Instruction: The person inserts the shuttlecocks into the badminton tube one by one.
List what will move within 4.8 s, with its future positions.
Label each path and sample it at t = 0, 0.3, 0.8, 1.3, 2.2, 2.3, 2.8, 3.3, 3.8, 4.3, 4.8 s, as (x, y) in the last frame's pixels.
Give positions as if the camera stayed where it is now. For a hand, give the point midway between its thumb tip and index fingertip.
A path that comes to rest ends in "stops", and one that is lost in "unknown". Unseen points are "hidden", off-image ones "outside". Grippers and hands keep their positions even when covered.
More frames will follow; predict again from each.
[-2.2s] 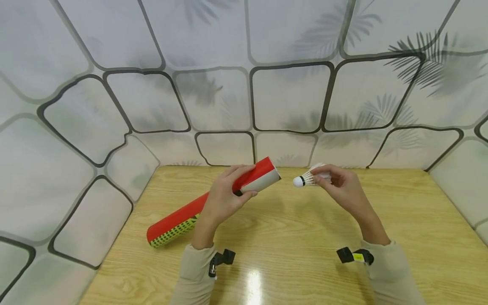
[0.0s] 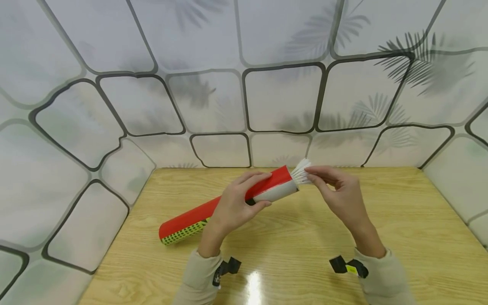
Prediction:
red badminton tube: (227, 207) (228, 207) (228, 207) (228, 207) (230, 206) (230, 205) (229, 204) (229, 204) (231, 205) (239, 205) (245, 215)
left hand: (271, 190) (272, 190) (272, 191) (272, 190) (274, 192) (273, 192) (272, 194) (273, 194) (276, 195) (283, 196) (293, 208)
right hand: (307, 176) (301, 179) (300, 181) (298, 181) (299, 185) (298, 185) (297, 186) (297, 187) (300, 190) (312, 183) (327, 193)

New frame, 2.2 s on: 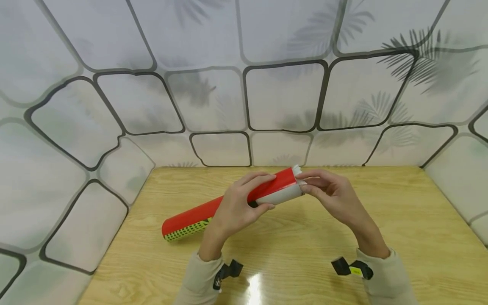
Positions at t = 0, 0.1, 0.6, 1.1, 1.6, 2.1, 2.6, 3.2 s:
red badminton tube: (231, 206) (231, 205) (230, 204) (230, 204) (232, 205) (240, 206) (246, 215) (257, 216)
left hand: (275, 192) (274, 192) (274, 194) (274, 194) (277, 195) (284, 196) (294, 208) (305, 212)
right hand: (300, 185) (299, 185) (299, 186) (298, 187) (302, 190) (314, 183) (329, 193) (342, 201)

